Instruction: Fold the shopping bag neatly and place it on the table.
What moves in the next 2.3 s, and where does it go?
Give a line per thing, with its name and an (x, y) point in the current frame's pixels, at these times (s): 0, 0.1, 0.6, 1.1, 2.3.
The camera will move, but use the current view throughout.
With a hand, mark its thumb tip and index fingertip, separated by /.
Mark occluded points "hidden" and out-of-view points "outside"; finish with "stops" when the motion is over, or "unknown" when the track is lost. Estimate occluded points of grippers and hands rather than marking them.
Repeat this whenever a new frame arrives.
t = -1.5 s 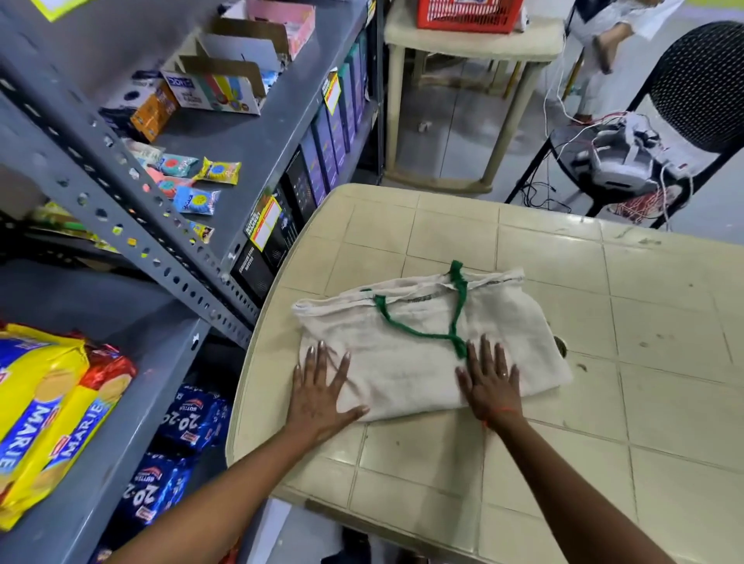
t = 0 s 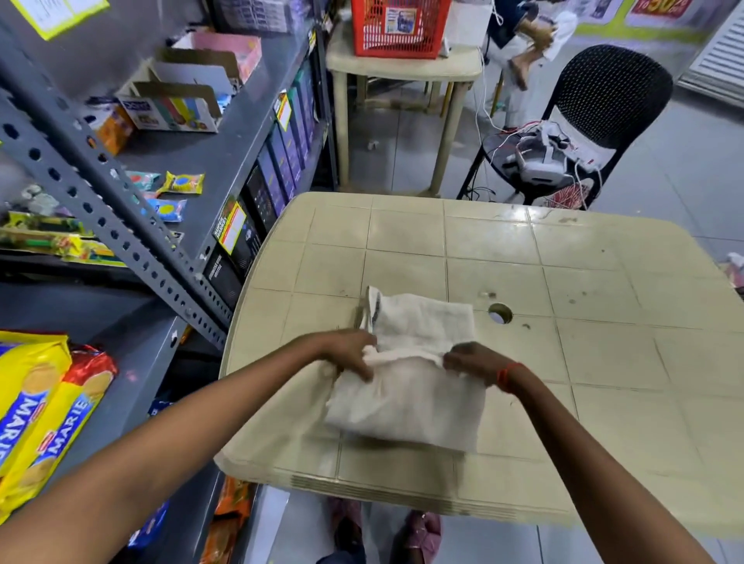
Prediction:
cream cloth shopping bag with green handles: (409, 374) (411, 366) (411, 350) (409, 408) (310, 380)
left hand: (374, 382)/(374, 362) (381, 335)/(379, 316) (378, 413)/(384, 355) (374, 384)/(368, 392) (298, 393)/(298, 356)
right hand: (444, 357)/(448, 373) (455, 325)/(458, 336) (408, 418)/(419, 366) (436, 394)/(453, 405) (317, 390)/(326, 357)

